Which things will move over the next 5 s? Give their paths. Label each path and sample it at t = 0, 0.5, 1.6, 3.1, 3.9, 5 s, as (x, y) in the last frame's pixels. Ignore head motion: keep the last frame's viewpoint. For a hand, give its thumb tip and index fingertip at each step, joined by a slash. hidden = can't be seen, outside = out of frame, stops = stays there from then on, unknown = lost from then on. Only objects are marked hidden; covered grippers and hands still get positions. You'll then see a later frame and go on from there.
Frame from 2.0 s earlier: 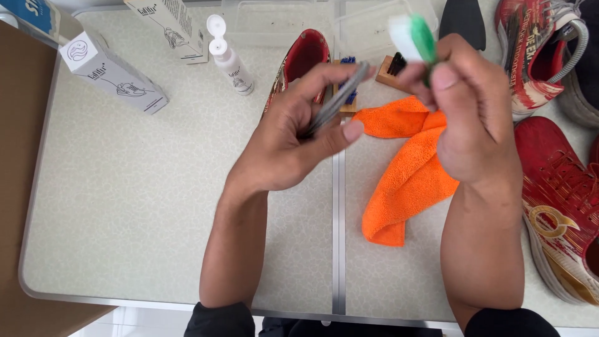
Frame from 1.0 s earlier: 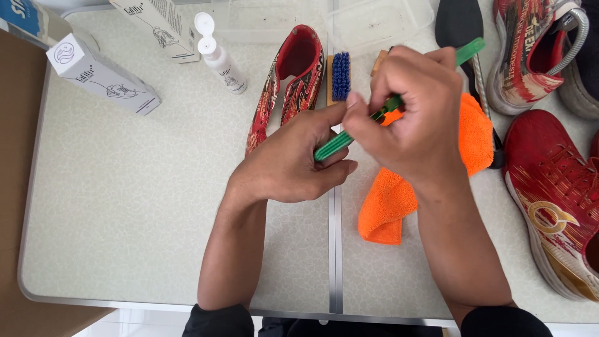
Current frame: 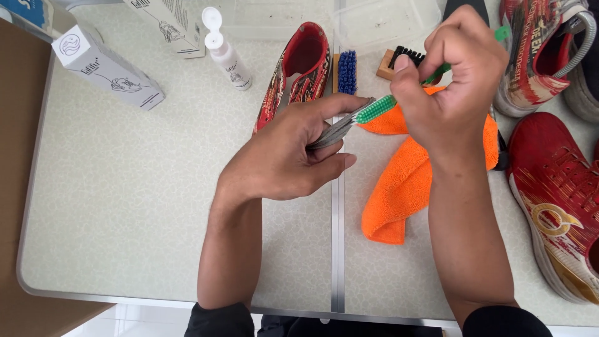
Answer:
green toothbrush: (434, 76) (434, 76) hidden (405, 22) (387, 40) (419, 15)
folded gray shoelace bundle: (335, 131) (328, 98) (356, 93) (307, 79) (306, 76) (305, 70)
left hand: (349, 160)/(374, 106) (344, 130)/(361, 80) (371, 104)/(384, 79) (317, 86)/(329, 69) (316, 82)/(328, 67) (320, 82)/(323, 52)
right hand: (398, 54)/(426, 81) (478, 36)/(387, 77) unknown

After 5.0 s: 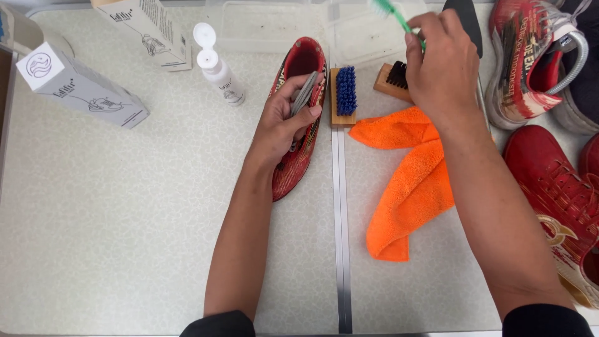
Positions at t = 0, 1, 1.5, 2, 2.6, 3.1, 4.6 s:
green toothbrush: (417, 39) (447, 84) (437, 86) (453, 74) (471, 67) (457, 83) (434, 104)
folded gray shoelace bundle: (303, 95) (358, 137) (352, 152) (356, 145) (362, 145) (357, 150) (374, 142)
left hand: (320, 108)/(322, 76) (383, 167)/(396, 121) (381, 173)/(398, 131) (374, 174)/(395, 123) (376, 180)/(395, 124) (383, 189)/(406, 129) (400, 190)/(408, 123)
right hand: (412, 35)/(410, 25) (431, 75)/(437, 97) (414, 85)/(420, 90) (427, 75)/(434, 79) (450, 65)/(455, 66) (429, 88)/(438, 89) (408, 107)/(421, 107)

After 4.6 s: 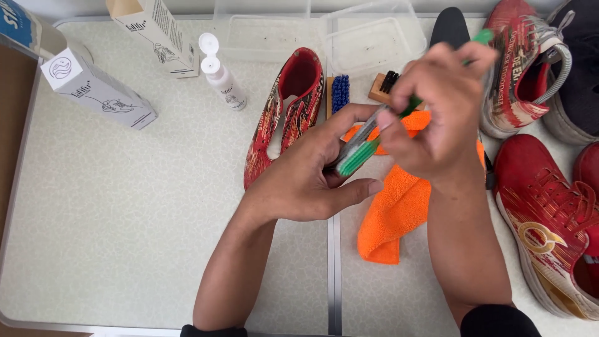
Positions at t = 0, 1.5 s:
left hand: (380, 186)/(387, 123) (380, 192)/(375, 154)
right hand: (386, 108)/(402, 109) (368, 118)/(394, 123)

